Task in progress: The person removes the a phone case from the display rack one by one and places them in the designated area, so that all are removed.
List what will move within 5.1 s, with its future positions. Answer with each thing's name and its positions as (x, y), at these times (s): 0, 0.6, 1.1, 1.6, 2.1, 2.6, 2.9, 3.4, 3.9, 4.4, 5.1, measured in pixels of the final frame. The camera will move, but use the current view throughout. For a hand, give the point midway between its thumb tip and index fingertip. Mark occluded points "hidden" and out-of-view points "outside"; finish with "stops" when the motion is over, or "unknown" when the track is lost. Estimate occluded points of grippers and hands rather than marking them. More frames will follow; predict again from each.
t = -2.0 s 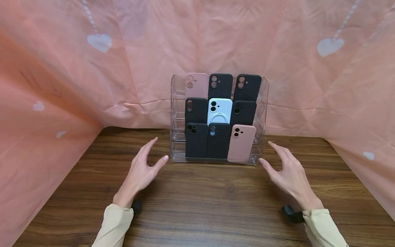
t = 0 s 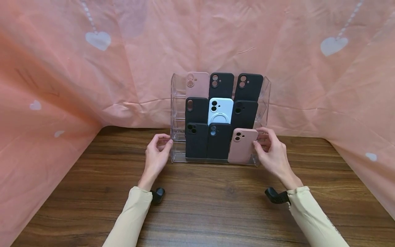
pink phone case: (243, 146) (246, 140) (247, 142) (238, 158) (231, 168) (222, 175) (217, 179) (210, 183) (204, 187) (199, 189) (194, 191)
right hand: (260, 136) (266, 130) (268, 131) (255, 145) (246, 152) (236, 159) (230, 162) (221, 167) (215, 172) (211, 178) (207, 181)

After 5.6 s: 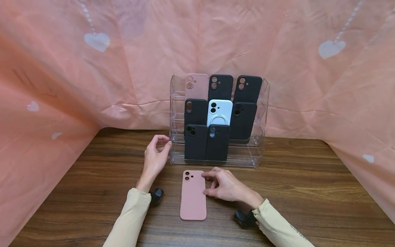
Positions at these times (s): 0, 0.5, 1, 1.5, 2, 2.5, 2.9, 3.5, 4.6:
black phone case: (217, 143) (217, 143) (217, 143) (217, 143) (217, 143) (217, 143) (218, 143) (221, 140) (227, 164)
right hand: (206, 184) (207, 183) (226, 156) (235, 140) (233, 136) (232, 135) (233, 136) (237, 130) (243, 150)

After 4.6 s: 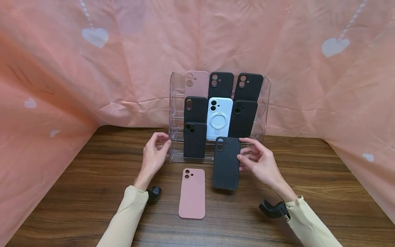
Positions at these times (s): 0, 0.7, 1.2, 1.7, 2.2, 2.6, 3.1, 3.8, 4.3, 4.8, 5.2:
black phone case: (226, 163) (225, 179) (223, 189) (219, 193) stops
right hand: (243, 149) (237, 163) (233, 172) (228, 177) (227, 179) (229, 176) (227, 163) (222, 143) (216, 135) (210, 132) (209, 132)

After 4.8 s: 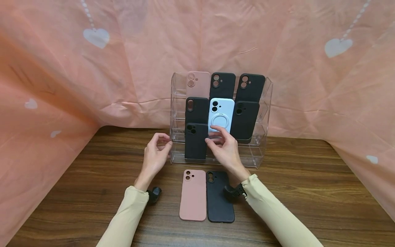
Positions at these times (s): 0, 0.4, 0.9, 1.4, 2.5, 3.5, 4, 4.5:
black phone case: (196, 141) (196, 142) (200, 141) (206, 138) (234, 162) (245, 184) (248, 191) (246, 197)
right hand: (211, 133) (210, 133) (214, 132) (223, 129) (249, 146) (257, 166) (258, 175) (254, 179)

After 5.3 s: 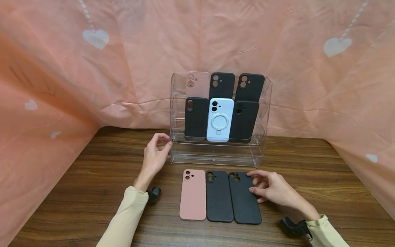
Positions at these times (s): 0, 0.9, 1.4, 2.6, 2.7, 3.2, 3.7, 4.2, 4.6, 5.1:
black phone case: (244, 121) (244, 121) (244, 121) (244, 121) (244, 121) (244, 121) (249, 116) (261, 111) (265, 128) (271, 155)
right hand: (250, 182) (259, 166) (267, 138) (262, 108) (261, 107) (261, 110) (266, 105) (284, 104) (289, 117) (289, 139)

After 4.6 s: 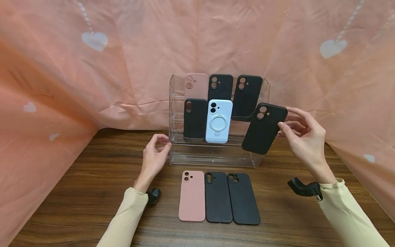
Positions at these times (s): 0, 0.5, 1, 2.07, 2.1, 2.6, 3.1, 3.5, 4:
black phone case: (264, 129) (269, 155) (272, 176) (272, 199) (271, 199) (269, 199) stops
right hand: (287, 118) (287, 140) (286, 157) (279, 178) (279, 179) (276, 181) (274, 183) (275, 179) (278, 160)

